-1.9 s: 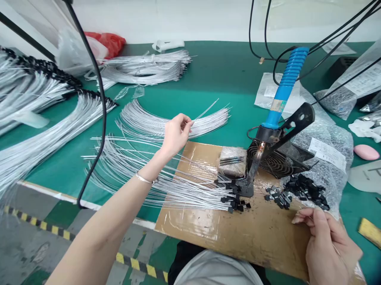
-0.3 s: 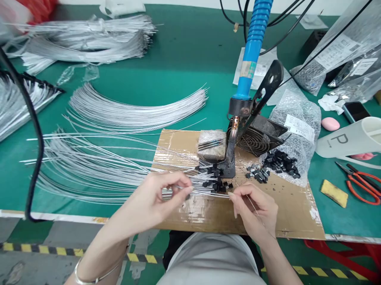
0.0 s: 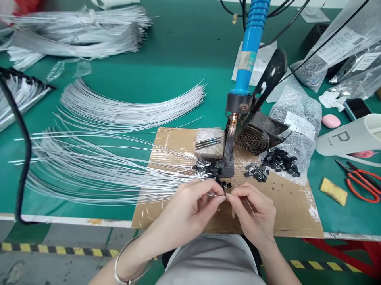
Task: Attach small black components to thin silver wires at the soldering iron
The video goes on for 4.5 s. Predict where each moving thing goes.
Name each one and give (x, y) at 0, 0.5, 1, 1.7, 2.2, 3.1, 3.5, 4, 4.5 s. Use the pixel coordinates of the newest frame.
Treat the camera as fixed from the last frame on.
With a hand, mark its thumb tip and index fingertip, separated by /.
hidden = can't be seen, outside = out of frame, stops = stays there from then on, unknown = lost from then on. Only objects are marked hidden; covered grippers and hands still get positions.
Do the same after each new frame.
thin solder wire: (253, 212) (256, 200) (254, 199) (255, 199) (256, 198) (253, 197) (252, 197) (252, 197) (256, 198)
pair of thin silver-white wires: (164, 190) (169, 181) (168, 181) (167, 182) stops
left hand: (222, 197)/(223, 206) (220, 188)/(218, 195) (216, 184)/(216, 192) (216, 187)/(214, 197) (215, 185)/(217, 194) (216, 184)/(215, 191) (216, 184)/(215, 193) (217, 185)/(217, 194) (215, 184)/(215, 192)
right hand: (228, 194)/(229, 207) (244, 184)/(230, 188) (225, 186)/(220, 186) (226, 186)/(222, 193) (226, 185)/(221, 191) (225, 185)/(220, 186) (225, 186)/(222, 191) (225, 186)/(221, 190) (225, 187)/(220, 187)

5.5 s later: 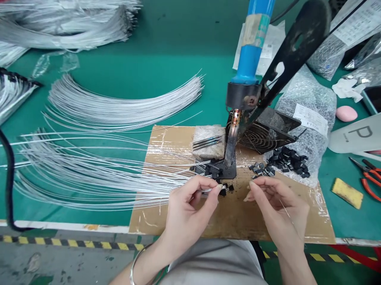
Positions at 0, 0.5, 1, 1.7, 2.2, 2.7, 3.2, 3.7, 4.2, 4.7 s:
thin solder wire: (285, 209) (270, 206) (270, 206) (268, 208) (267, 213) (255, 206) (257, 202) stops
pair of thin silver-white wires: (161, 190) (162, 188) (163, 188) (165, 186) (164, 186) (163, 179) (164, 175) (163, 175) stops
small black component: (253, 178) (232, 187) (232, 186) (229, 187) (228, 182) (226, 176) (228, 171) stops
left hand: (216, 186)/(217, 193) (217, 185)/(218, 190) (218, 184)/(219, 191) (223, 187)/(224, 194) (223, 185)/(222, 192) (220, 175)/(220, 181) (220, 169)/(221, 175) stops
right hand: (251, 184)/(253, 183) (235, 186)/(234, 182) (235, 184)/(234, 182) (232, 186)/(229, 184) (245, 182)/(229, 179) (244, 186)/(246, 201) (239, 183)/(244, 194) stops

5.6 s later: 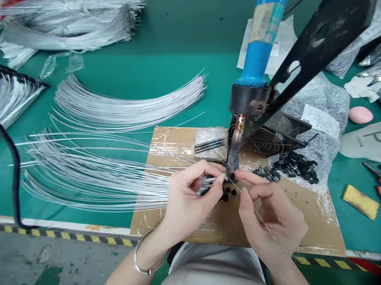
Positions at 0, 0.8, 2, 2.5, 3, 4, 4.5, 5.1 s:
thin solder wire: (260, 216) (258, 218) (258, 219) (258, 221) (255, 222) (255, 223) (255, 222) (257, 220)
right hand: (241, 191)/(245, 205) (240, 192)/(244, 204) (238, 190)/(242, 202) (240, 191)/(242, 203) (237, 189)/(240, 200) (237, 189)/(238, 199) (236, 188)/(236, 196) (240, 189)/(242, 199)

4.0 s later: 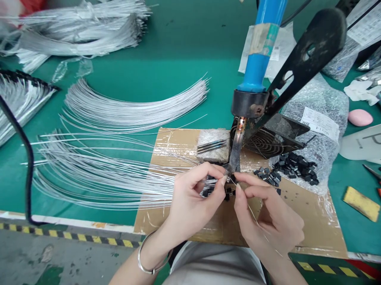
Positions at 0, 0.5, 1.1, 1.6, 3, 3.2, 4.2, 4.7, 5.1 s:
thin solder wire: (255, 220) (255, 219) (257, 217) hidden (262, 225) (263, 226) (264, 206) (261, 221) (262, 220)
pair of thin silver-white wires: (164, 184) (163, 184) (164, 185) (121, 168) hidden hidden hidden hidden hidden
small black component: (231, 178) (231, 178) (231, 179) (193, 171) hidden hidden hidden hidden hidden
left hand: (222, 178)/(225, 185) (222, 179)/(224, 187) (220, 178)/(223, 187) (183, 149)/(185, 149) (188, 198)/(180, 208) (189, 196)/(182, 206) (224, 195)/(219, 205) stops

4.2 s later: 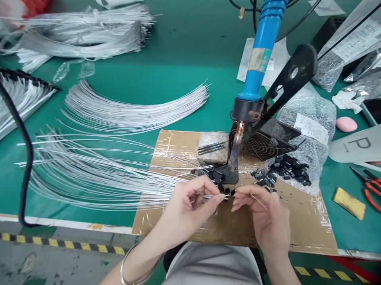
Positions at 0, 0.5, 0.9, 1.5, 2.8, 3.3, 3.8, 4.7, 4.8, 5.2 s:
thin solder wire: (261, 203) (258, 217) (258, 216) (261, 215) stops
right hand: (265, 190)/(238, 195) (229, 196)/(224, 196) (229, 197)/(224, 199) (231, 197)/(225, 200) (233, 195)/(226, 194) (229, 197)/(225, 198) (230, 197)/(227, 202) (230, 196)/(227, 204) (230, 196)/(227, 204) (232, 197)/(226, 201)

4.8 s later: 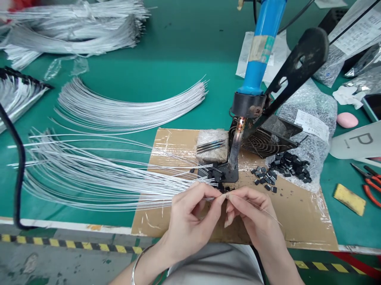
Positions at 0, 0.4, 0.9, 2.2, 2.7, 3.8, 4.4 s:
thin solder wire: (262, 211) (261, 212) (273, 212) (268, 211) (272, 219) (260, 206) (260, 207)
pair of thin silver-white wires: (162, 185) (162, 185) (162, 188) (165, 188) (166, 188) (169, 176) (168, 176)
small black component: hidden hidden hidden (229, 191) (229, 187) (231, 173) (231, 174)
left hand: (219, 196)/(221, 207) (220, 196)/(222, 205) (218, 190)/(221, 195) (222, 194)/(223, 201) (222, 192)/(225, 198) (223, 172)/(224, 179) (222, 173)/(222, 179)
right hand: (231, 195)/(227, 203) (232, 196)/(227, 200) (247, 188)/(246, 183) (232, 190)/(231, 194) (251, 188)/(234, 186) (241, 185)/(247, 197) (241, 187)/(246, 198)

